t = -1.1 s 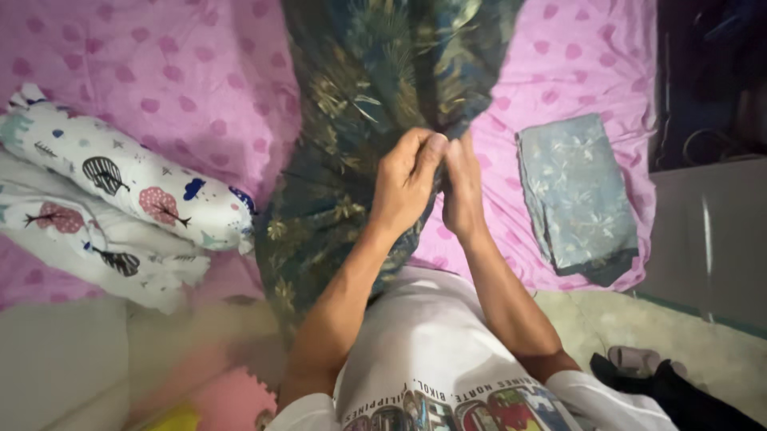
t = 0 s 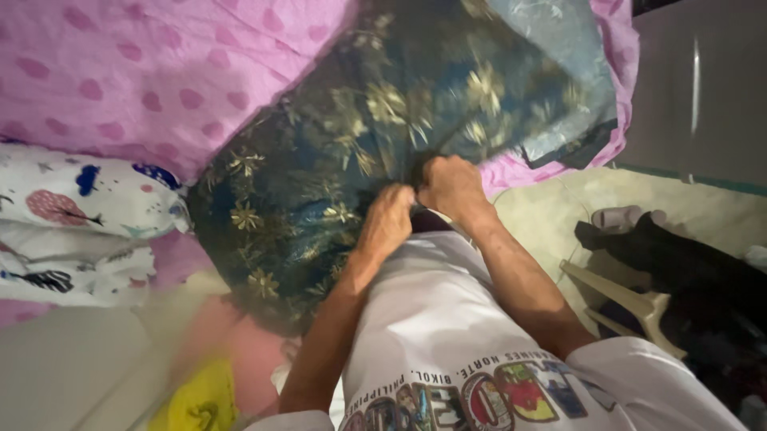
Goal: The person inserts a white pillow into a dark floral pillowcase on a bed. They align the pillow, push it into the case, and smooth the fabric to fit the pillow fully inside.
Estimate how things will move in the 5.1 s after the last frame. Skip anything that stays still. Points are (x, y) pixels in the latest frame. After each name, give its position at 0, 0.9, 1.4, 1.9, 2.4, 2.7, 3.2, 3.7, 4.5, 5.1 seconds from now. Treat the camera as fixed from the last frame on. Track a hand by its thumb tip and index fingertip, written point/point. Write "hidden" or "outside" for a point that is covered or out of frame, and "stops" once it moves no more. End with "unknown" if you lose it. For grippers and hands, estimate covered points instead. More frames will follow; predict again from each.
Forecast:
pillow in dark floral pillowcase: (378, 150) (381, 144) (379, 140) (387, 154) (382, 149) (381, 158) (384, 167) (380, 173) (374, 159) (368, 164)
left hand: (406, 199)/(408, 197) (367, 113)/(364, 114) (368, 137)/(370, 135) (353, 113)/(349, 105) (348, 88)/(345, 94) (362, 124)/(366, 124) (367, 145)/(367, 147) (353, 130)/(348, 136) (391, 93)/(390, 67) (389, 95)/(384, 96)
right hand: (421, 186)/(429, 179) (400, 137)/(400, 138) (386, 109)/(394, 112) (378, 159)/(387, 167) (383, 109)/(405, 116) (399, 76)/(447, 44) (401, 86)/(410, 80) (377, 110)/(392, 126) (406, 66)/(430, 32) (393, 74)/(417, 45)

